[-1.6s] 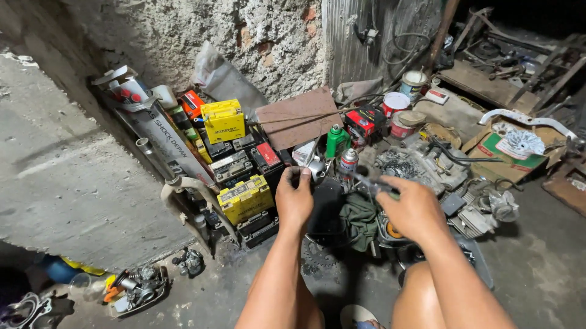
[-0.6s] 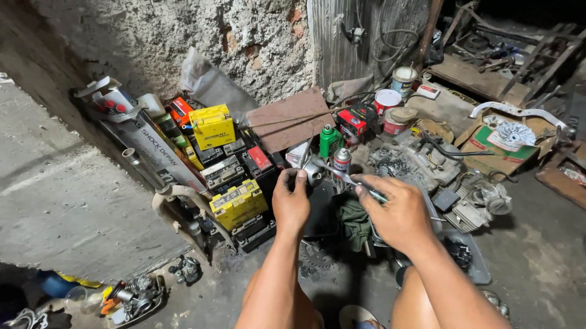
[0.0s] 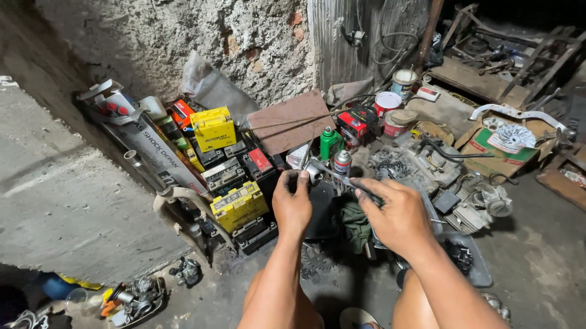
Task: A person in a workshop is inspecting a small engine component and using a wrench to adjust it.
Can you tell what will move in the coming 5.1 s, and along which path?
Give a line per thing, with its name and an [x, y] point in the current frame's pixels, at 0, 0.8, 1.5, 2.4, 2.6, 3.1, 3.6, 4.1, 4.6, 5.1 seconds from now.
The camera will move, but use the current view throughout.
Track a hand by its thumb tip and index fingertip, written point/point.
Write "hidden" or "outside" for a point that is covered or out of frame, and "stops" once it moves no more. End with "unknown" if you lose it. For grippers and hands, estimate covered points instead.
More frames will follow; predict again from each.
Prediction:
small round metal engine housing: [295, 180] [293, 178] [294, 178] [302, 168] [308, 170] [308, 169] [310, 171] [311, 169] [311, 170] [306, 175]
toothbrush-like tool with dark green handle: [349, 182] [358, 174] [350, 180] [356, 183] [355, 176] [358, 180] [361, 172] [362, 171] [357, 175] [364, 177]
left hand: [303, 172]/[304, 174] [298, 170]/[300, 171] [303, 170]/[303, 172] [290, 172]/[296, 174] [297, 172]/[301, 175] [296, 172]/[301, 175] [294, 172]/[300, 170] [297, 166]/[302, 165] [296, 167]/[307, 168] [290, 166]/[302, 173]
right hand: [360, 195]/[357, 186] [371, 191]/[369, 183] [362, 191]/[357, 182] [368, 192]/[368, 182] [368, 190]/[366, 181] [370, 192]/[369, 183] [377, 184]/[368, 174] [381, 184]/[373, 173] [369, 188]/[362, 180] [377, 186]/[373, 180]

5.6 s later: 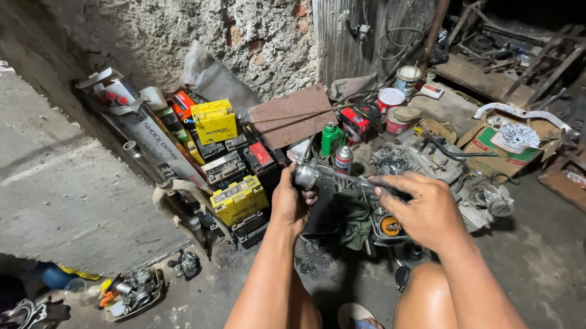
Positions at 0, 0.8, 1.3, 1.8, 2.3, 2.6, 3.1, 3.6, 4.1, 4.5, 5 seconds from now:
small round metal engine housing: [306, 176] [307, 176] [304, 176] [303, 174] [304, 169] [306, 165] [309, 166] [306, 161] stops
left hand: [296, 164]/[304, 172] [298, 163]/[307, 171] [296, 162]/[301, 171] [293, 161]/[301, 165] [292, 161]/[299, 167] [293, 159]/[299, 168] [301, 161]/[304, 164] [299, 158]/[298, 167] [300, 160]/[295, 166] [299, 157]/[292, 156] [299, 157]/[293, 160]
right hand: [379, 190]/[374, 181] [390, 189]/[385, 178] [379, 190]/[370, 182] [373, 196]/[370, 187] [372, 195]/[367, 186] [374, 194]/[369, 184] [380, 187]/[376, 177] [377, 192]/[372, 181] [373, 194]/[369, 186] [375, 188]/[373, 178] [375, 186]/[371, 176]

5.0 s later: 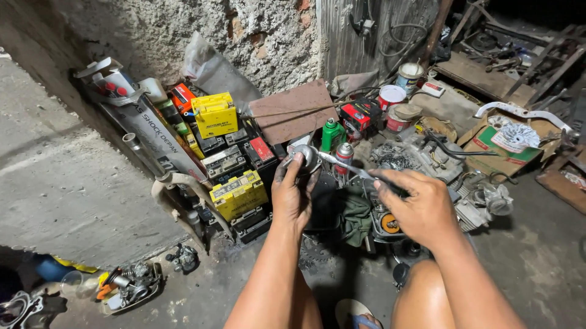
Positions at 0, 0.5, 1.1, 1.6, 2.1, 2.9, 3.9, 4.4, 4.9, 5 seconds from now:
small round metal engine housing: [305, 158] [306, 161] [309, 165] [303, 167] [311, 174] [311, 173] [321, 177] stops
toothbrush-like tool with dark green handle: [362, 173] [362, 176] [359, 183] [356, 198] [342, 215] [364, 179] [352, 185] [351, 187] stops
left hand: [300, 153]/[295, 156] [305, 154]/[299, 162] [304, 150]/[300, 163] [315, 161]/[295, 160] [300, 165]/[312, 169] [294, 157]/[310, 168] [314, 156]/[316, 170] [315, 157]/[314, 172] stops
right hand: [378, 184]/[373, 174] [377, 189]/[375, 179] [373, 192]/[370, 183] [368, 206]/[369, 187] [353, 221]/[357, 217] [385, 196]/[385, 178] [366, 203]/[364, 190] [368, 207]/[363, 191] stops

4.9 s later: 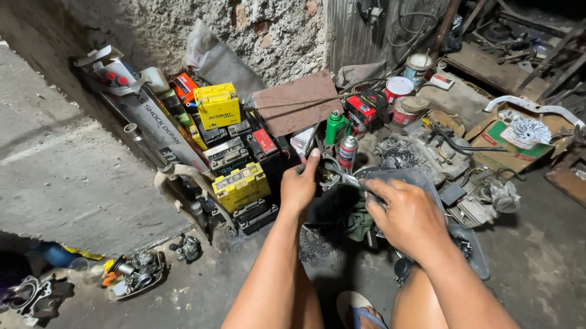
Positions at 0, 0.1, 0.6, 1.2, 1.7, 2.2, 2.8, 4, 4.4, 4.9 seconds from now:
small round metal engine housing: [327, 172] [326, 171] [322, 170] [323, 170] [324, 164] [321, 162] [324, 158] [315, 154] [320, 160] [316, 161]
left hand: [318, 154]/[316, 171] [319, 154]/[318, 169] [308, 157]/[319, 174] [310, 157]/[320, 168] [314, 152]/[318, 158] [324, 154]/[320, 150] [309, 149]/[314, 155] [297, 151]/[304, 155] [297, 146]/[316, 155] [294, 149]/[316, 163]
right hand: [372, 203]/[366, 187] [372, 205]/[367, 189] [370, 201]/[366, 182] [367, 199]/[371, 187] [364, 207]/[360, 195] [371, 199]/[368, 188] [368, 201]/[362, 189] [355, 198]/[353, 187] [364, 203]/[361, 190] [373, 191]/[378, 180]

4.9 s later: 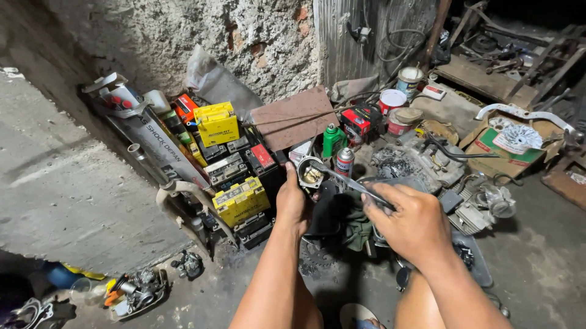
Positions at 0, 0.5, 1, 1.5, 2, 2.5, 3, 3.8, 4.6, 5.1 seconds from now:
small round metal engine housing: [311, 173] [315, 172] [320, 173] [320, 178] [323, 179] [324, 183] [329, 184] [336, 190] [332, 183] [329, 179]
toothbrush-like tool with dark green handle: [354, 185] [347, 189] [349, 183] [346, 192] [353, 189] [350, 198] [359, 193] [367, 204] [366, 193] [359, 202]
left hand: [290, 162]/[311, 175] [294, 164]/[311, 170] [299, 162]/[316, 167] [298, 163]/[308, 187] [299, 162]/[302, 194] [304, 163]/[300, 192] [307, 164]/[305, 194] [322, 168]/[313, 197] [315, 165]/[312, 190] [313, 166]/[320, 177]
right hand: [366, 200]/[370, 189] [363, 208]/[360, 189] [363, 202]/[362, 188] [363, 214]/[355, 194] [371, 207]/[364, 192] [368, 219]/[364, 202] [376, 216]/[371, 194] [386, 223]/[381, 206] [383, 216]/[378, 195] [374, 221]/[368, 206]

